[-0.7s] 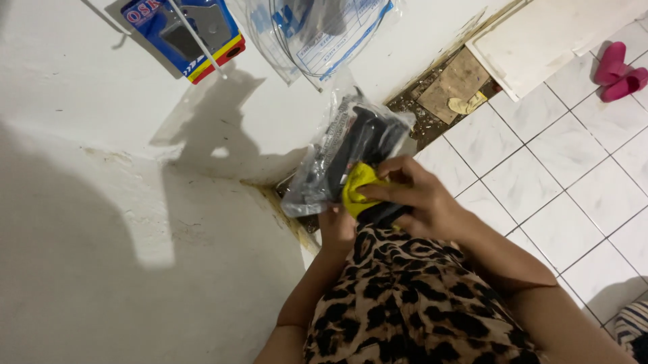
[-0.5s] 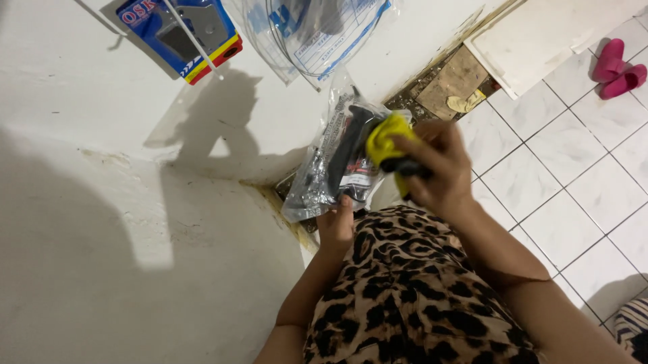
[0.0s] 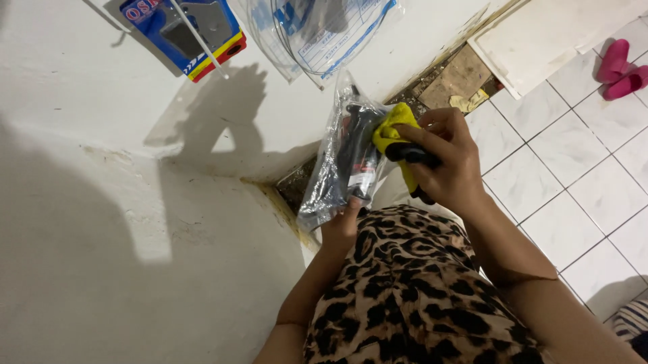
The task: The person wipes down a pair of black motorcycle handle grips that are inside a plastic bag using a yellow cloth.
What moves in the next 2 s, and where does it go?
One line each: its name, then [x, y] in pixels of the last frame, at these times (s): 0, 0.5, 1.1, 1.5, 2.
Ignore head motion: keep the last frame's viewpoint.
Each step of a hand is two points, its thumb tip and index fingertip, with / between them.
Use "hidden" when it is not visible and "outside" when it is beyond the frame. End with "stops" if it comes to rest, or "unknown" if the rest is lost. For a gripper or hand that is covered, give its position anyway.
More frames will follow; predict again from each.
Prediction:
black handle grips in clear plastic bag: [346, 157] [336, 155] [355, 150] [359, 156] [364, 154]
yellow and black cloth: [399, 140] [398, 134] [361, 185] [365, 199] [384, 155]
left hand: [361, 210]/[356, 207] [351, 207]/[349, 195] [354, 217]/[356, 206] [341, 220]/[354, 215] [381, 201]/[351, 177]
right hand: [403, 159]/[397, 135] [409, 154]/[399, 127] [390, 200]/[366, 178] [388, 201]/[363, 184] [400, 183]/[387, 162]

